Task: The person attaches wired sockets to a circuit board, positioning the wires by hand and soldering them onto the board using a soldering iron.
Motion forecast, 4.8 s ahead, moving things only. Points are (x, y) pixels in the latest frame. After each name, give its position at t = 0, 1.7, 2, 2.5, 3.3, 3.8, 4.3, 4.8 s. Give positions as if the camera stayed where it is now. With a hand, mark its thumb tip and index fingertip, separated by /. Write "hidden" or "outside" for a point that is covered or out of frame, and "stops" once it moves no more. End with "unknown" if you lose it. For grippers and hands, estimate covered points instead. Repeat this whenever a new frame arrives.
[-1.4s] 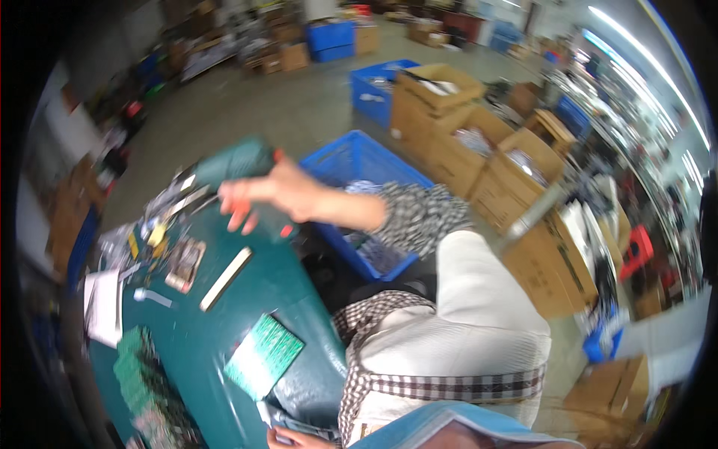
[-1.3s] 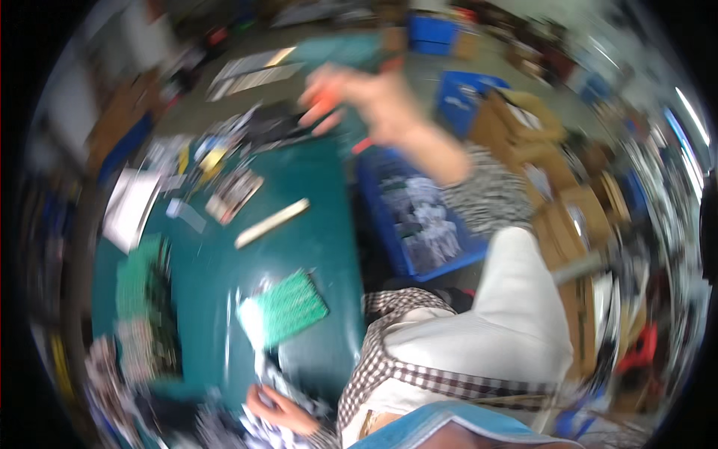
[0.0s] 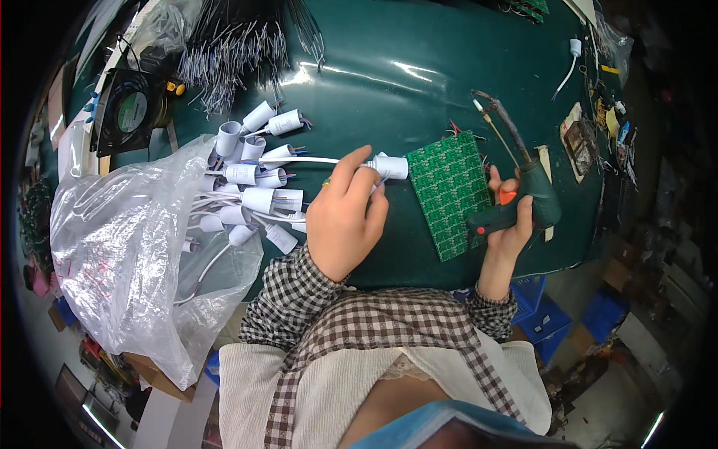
green soldering gun: (535, 185) (475, 224) (467, 215) (502, 219) (490, 204) (515, 226) (490, 259) (478, 268)
white wired socket: hidden (401, 259) (392, 247) (383, 212) (412, 235) (384, 209) (378, 200) (379, 197)
left hand: (375, 189)/(371, 179) (422, 263)/(413, 245) (408, 246)/(404, 233) (390, 207)/(389, 199) (427, 240)/(424, 228) (391, 206)/(388, 198) (388, 193)/(385, 191) (389, 191)/(384, 190)
right hand: (527, 195)/(513, 166) (424, 238)/(438, 227) (420, 230)/(431, 224) (454, 231)/(462, 220) (445, 225)/(455, 216) (476, 240)/(479, 225) (471, 277)/(470, 246) (446, 284)/(470, 247)

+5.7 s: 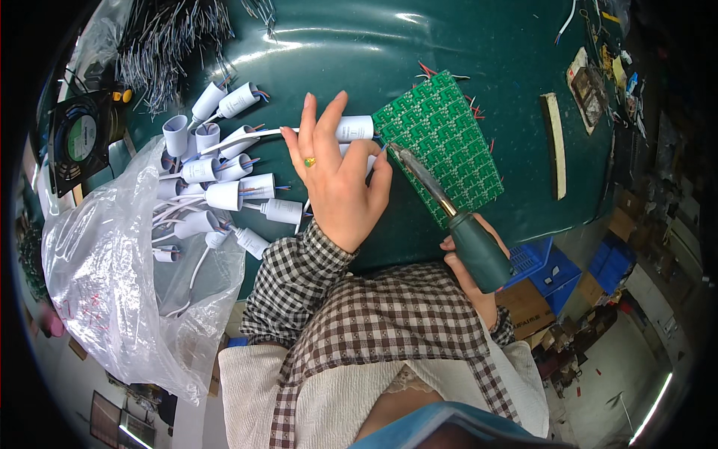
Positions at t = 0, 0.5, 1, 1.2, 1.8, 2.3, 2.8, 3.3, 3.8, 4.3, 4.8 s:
right hand: (432, 256)/(458, 218) (429, 260)/(457, 221) (434, 259)/(463, 218) (437, 259)/(466, 217) (441, 255)/(468, 210) (444, 256)/(471, 208) (437, 260)/(464, 215) (431, 261)/(457, 221) (428, 260)/(457, 220) (428, 261)/(457, 220) (436, 261)/(464, 218)

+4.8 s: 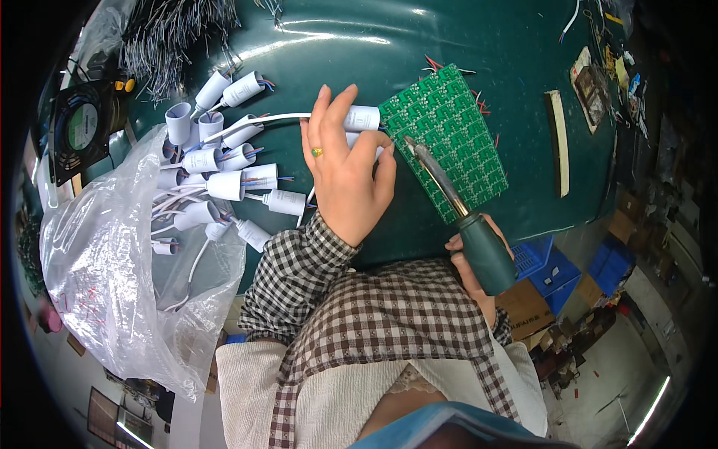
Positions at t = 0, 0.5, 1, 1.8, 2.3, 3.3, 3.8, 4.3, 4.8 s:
green soldering gun: (479, 236) (484, 232) (503, 224) (537, 213) (527, 213) (515, 178) (488, 172) (484, 179) (482, 187)
white wired socket: (286, 202) (286, 202) (286, 202) (287, 190) (260, 171) (419, 219) (404, 215) (395, 214) (398, 219)
right hand: (439, 257)/(468, 214) (443, 252)/(469, 209) (479, 239)/(471, 223) (516, 232)/(504, 215) (504, 229)/(493, 218) (448, 198)/(466, 179) (430, 199)/(457, 157) (423, 201)/(451, 158) (424, 208)/(446, 172)

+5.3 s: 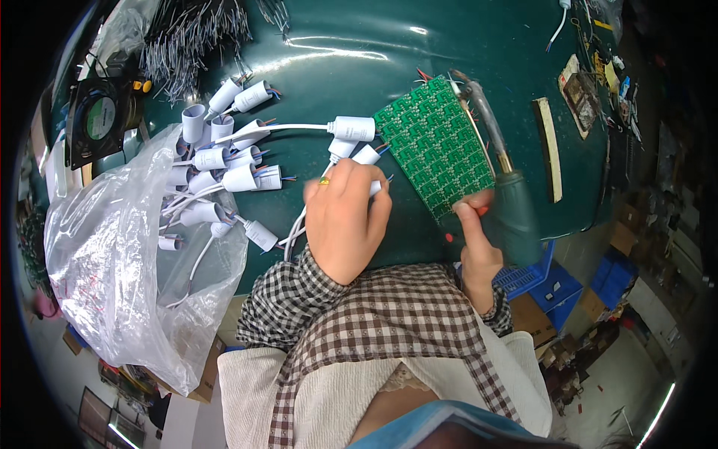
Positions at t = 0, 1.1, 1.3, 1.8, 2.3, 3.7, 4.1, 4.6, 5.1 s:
green soldering gun: (514, 198) (485, 193) (489, 196) (498, 228) (498, 241) (494, 242) (478, 246) (467, 247) (463, 247)
white wired socket: (371, 189) (400, 215) (402, 214) (381, 169) (384, 168) (379, 172) (380, 171) hidden hidden
left hand: (379, 193)/(379, 183) (414, 217)/(416, 207) (415, 220)/(416, 207) (382, 163)/(378, 155) stops
right hand: (453, 209)/(466, 199) (428, 216)/(446, 196) (430, 217)/(449, 202) (458, 237)/(464, 223) (466, 249)/(463, 233) (458, 256)/(469, 219) (438, 264)/(464, 222) (429, 268)/(456, 229) (426, 266)/(452, 228)

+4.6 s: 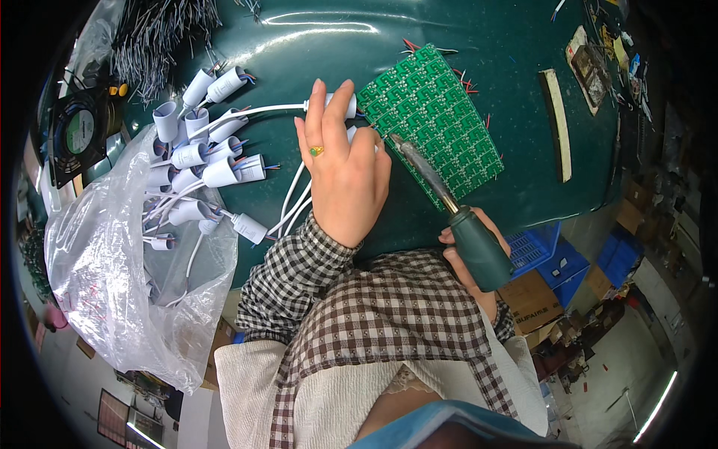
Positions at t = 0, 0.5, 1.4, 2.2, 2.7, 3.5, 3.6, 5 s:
green soldering gun: (471, 230) (466, 230) (469, 229) (474, 230) (478, 230) (483, 228) (484, 228) (498, 224)
right hand: (430, 252)/(459, 210) (428, 250)/(454, 209) (429, 249)/(456, 209) (433, 250)/(460, 210) (435, 249)/(462, 207) (439, 244)/(468, 202) (440, 243)/(468, 200) (458, 237)/(482, 195)

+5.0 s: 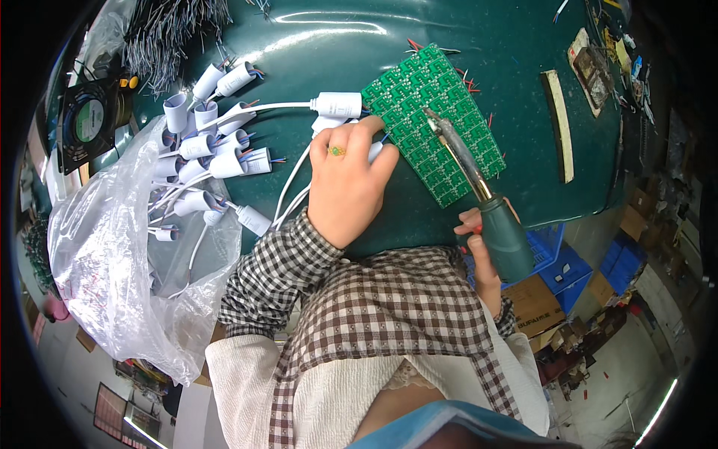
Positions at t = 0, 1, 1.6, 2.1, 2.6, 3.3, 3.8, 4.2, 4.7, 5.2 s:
green soldering gun: (500, 222) (483, 228) (476, 227) (475, 227) (473, 227) (472, 231) (479, 228) (486, 226) (490, 227) (492, 228)
left hand: (376, 162)/(387, 149) (382, 145)/(383, 137) stops
right hand: (460, 235)/(484, 193) (442, 246)/(469, 204) (438, 247)/(465, 204) (437, 246)/(462, 205) (433, 245)/(459, 205) (430, 245)/(458, 206) (438, 246)/(465, 204) (442, 242)/(471, 199) (447, 239)/(474, 197) (451, 239)/(476, 197)

